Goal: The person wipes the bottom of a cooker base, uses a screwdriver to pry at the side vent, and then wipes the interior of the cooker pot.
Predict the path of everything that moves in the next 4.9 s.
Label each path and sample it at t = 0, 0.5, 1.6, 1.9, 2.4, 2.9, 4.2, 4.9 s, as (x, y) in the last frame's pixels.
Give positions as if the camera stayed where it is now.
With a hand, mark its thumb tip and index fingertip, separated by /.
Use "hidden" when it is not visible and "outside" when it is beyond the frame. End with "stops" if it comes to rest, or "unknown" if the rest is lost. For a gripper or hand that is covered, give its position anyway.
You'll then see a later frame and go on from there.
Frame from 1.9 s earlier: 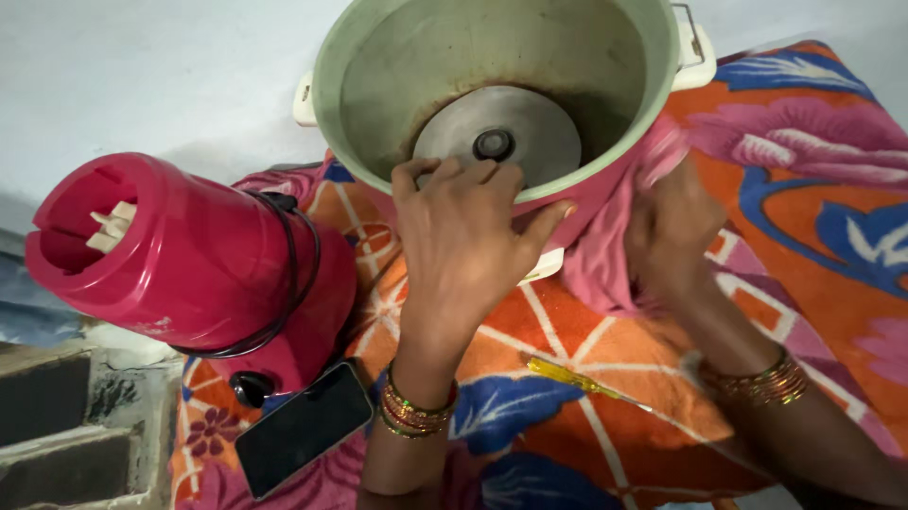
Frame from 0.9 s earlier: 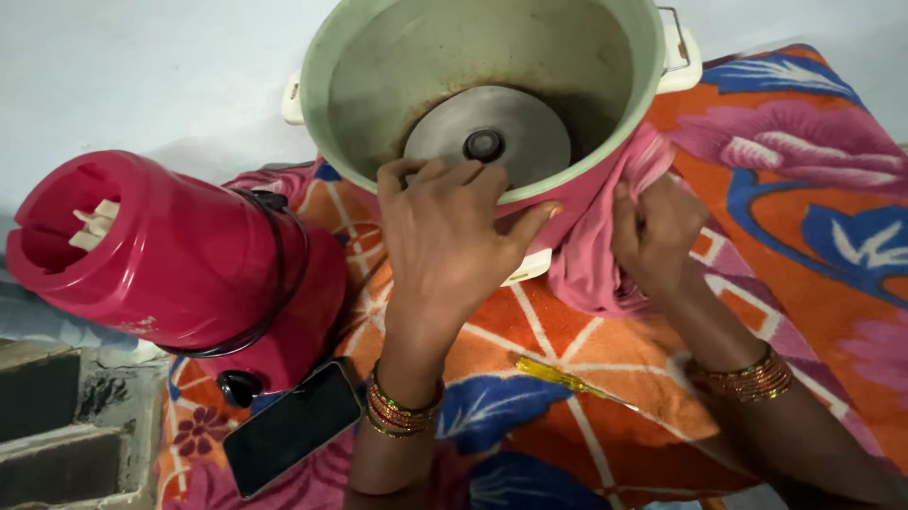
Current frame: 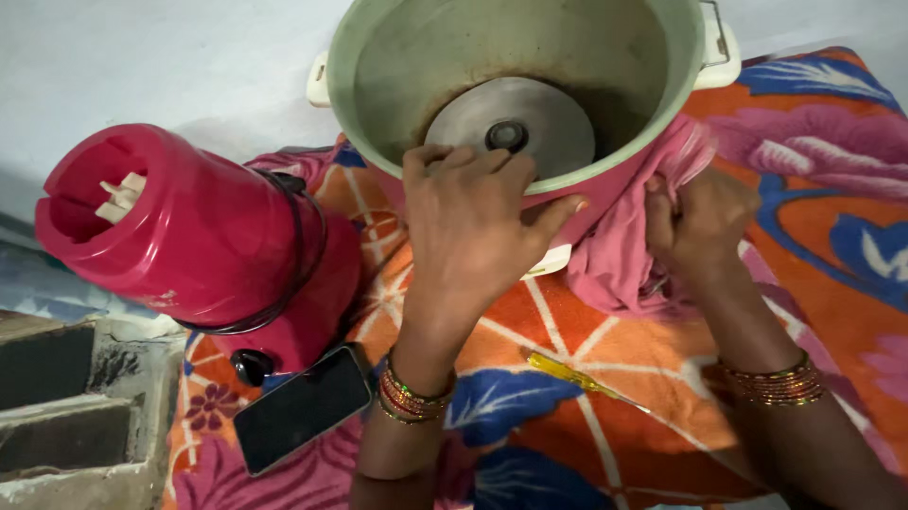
pink cloth: (624, 238) (615, 241) (613, 247) (601, 256) (625, 241) (617, 245) (632, 231) (633, 234)
left hand: (578, 199)/(523, 189) (578, 204)/(525, 187) (584, 208)/(534, 191) (585, 207)/(534, 178) (582, 207)/(528, 195) (575, 202)/(525, 175) (573, 201)/(519, 188) (577, 206)/(533, 155)
right hand: (657, 178)/(671, 180) (636, 191)/(650, 194) (631, 199)/(637, 196) (612, 214)/(635, 212) (651, 175)/(664, 184) (635, 194)/(648, 188) (664, 156)/(676, 148) (662, 165)/(674, 160)

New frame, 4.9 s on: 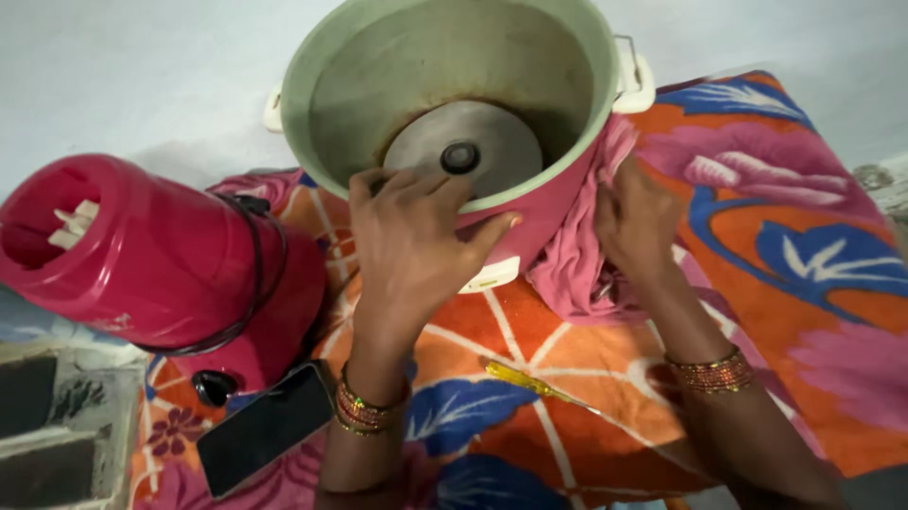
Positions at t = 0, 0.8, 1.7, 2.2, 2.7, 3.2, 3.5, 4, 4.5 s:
pink cloth: (580, 244) (546, 257) (549, 259) (532, 264) (535, 266) (551, 261) (535, 264) (549, 257) (570, 248)
left hand: (515, 221)/(474, 175) (511, 221)/(462, 205) (512, 224)/(466, 200) (513, 223)/(464, 208) (511, 228)/(464, 208) (515, 226)/(466, 212) (514, 224)/(467, 204) (513, 218)/(472, 184) (516, 222)/(470, 196)
right hand: (602, 179)/(612, 174) (551, 241)/(565, 236) (566, 238)/(566, 249) (545, 257)/(551, 238) (552, 251)/(547, 237) (571, 239)/(580, 233) (551, 250)/(553, 231) (564, 236)/(566, 221) (590, 198)/(598, 195)

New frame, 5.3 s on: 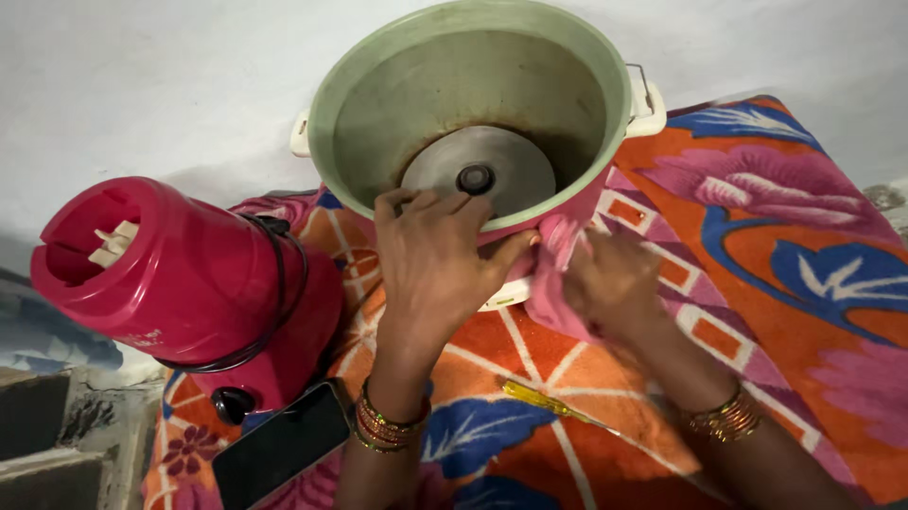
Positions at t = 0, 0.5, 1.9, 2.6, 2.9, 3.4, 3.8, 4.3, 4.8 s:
pink cloth: (553, 279) (551, 279) (574, 271) (579, 265) (553, 278) (550, 278) (574, 265) stops
right hand: (567, 266)/(572, 243) (570, 263)/(569, 246) (599, 240)/(603, 223) (605, 218)/(607, 214) (574, 259)/(579, 248) (559, 264)/(568, 249) (587, 221)/(600, 223) (599, 217)/(608, 213) (602, 223)/(608, 217)

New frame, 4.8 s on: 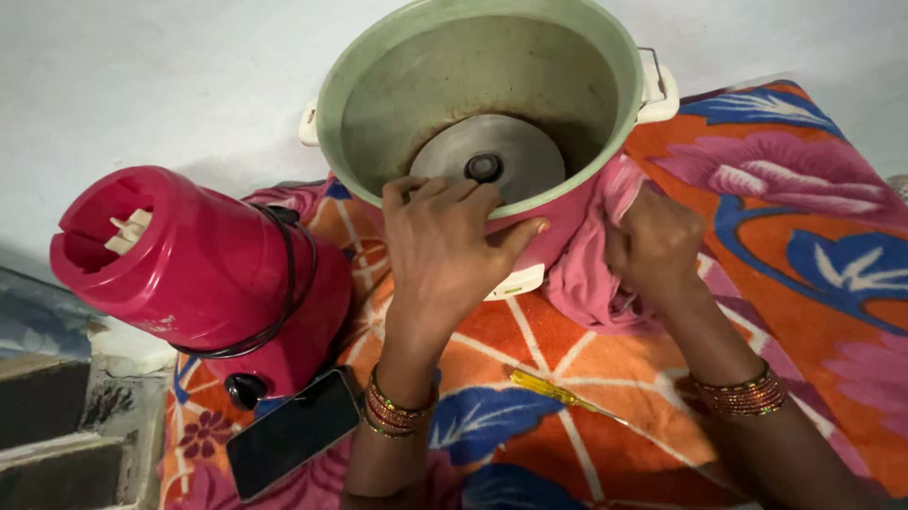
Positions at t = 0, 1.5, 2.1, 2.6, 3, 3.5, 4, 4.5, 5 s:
pink cloth: (589, 258) (569, 269) (573, 267) (571, 273) (561, 268) (584, 260) (599, 256) (589, 259) (597, 255)
right hand: (612, 213)/(617, 207) (592, 249)/(592, 228) (598, 239)/(607, 233) (596, 240)/(601, 231) (574, 260)/(576, 235) (600, 217)/(618, 192) (620, 194)/(629, 187) (609, 210)/(617, 208) (620, 193)/(633, 185)

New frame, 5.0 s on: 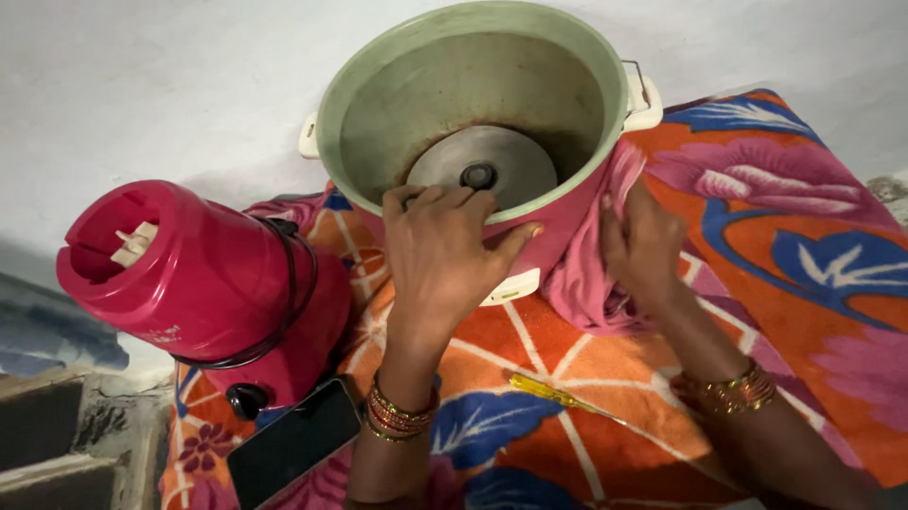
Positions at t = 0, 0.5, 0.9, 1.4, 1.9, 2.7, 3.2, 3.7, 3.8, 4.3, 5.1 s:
pink cloth: (586, 258) (573, 268) (556, 274) (566, 272) (576, 262) (584, 257) (568, 269) (587, 259) (557, 272) (563, 269) (581, 259)
right hand: (607, 198)/(619, 190) (595, 228)/(596, 213) (567, 262)/(576, 242) (586, 240)/(601, 242) (591, 215)/(611, 189) (601, 204)/(623, 208) (590, 236)/(594, 229) (602, 205)/(615, 215) (565, 249)/(580, 242) (583, 245)/(586, 227) (603, 217)/(618, 219)

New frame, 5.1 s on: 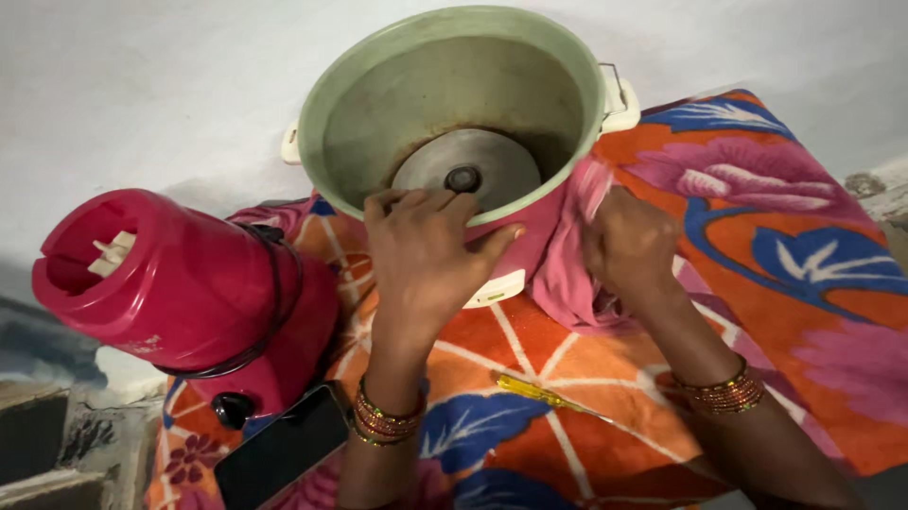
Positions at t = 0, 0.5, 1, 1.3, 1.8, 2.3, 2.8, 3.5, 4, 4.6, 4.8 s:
pink cloth: (567, 259) (548, 270) (567, 267) (573, 260) (566, 266) (564, 262) (572, 254) (559, 260) (556, 271) (536, 279) (567, 255)
left hand: (517, 231)/(475, 209) (515, 234)/(474, 214) (555, 447)/(551, 372) (546, 471)/(544, 399) (536, 478)/(537, 405) (501, 372)/(490, 299) (496, 239)/(463, 196) (494, 239)/(460, 200) (492, 241)/(456, 206) stops
right hand: (588, 217)/(602, 218) (563, 251)/(569, 246) (586, 233)/(586, 218) (596, 229)/(601, 214) (577, 223)/(580, 222) (584, 230)/(590, 218) (592, 209)/(607, 207) (572, 220)/(585, 198) (563, 237)/(583, 232) (523, 255)/(557, 249) (579, 203)/(605, 181)

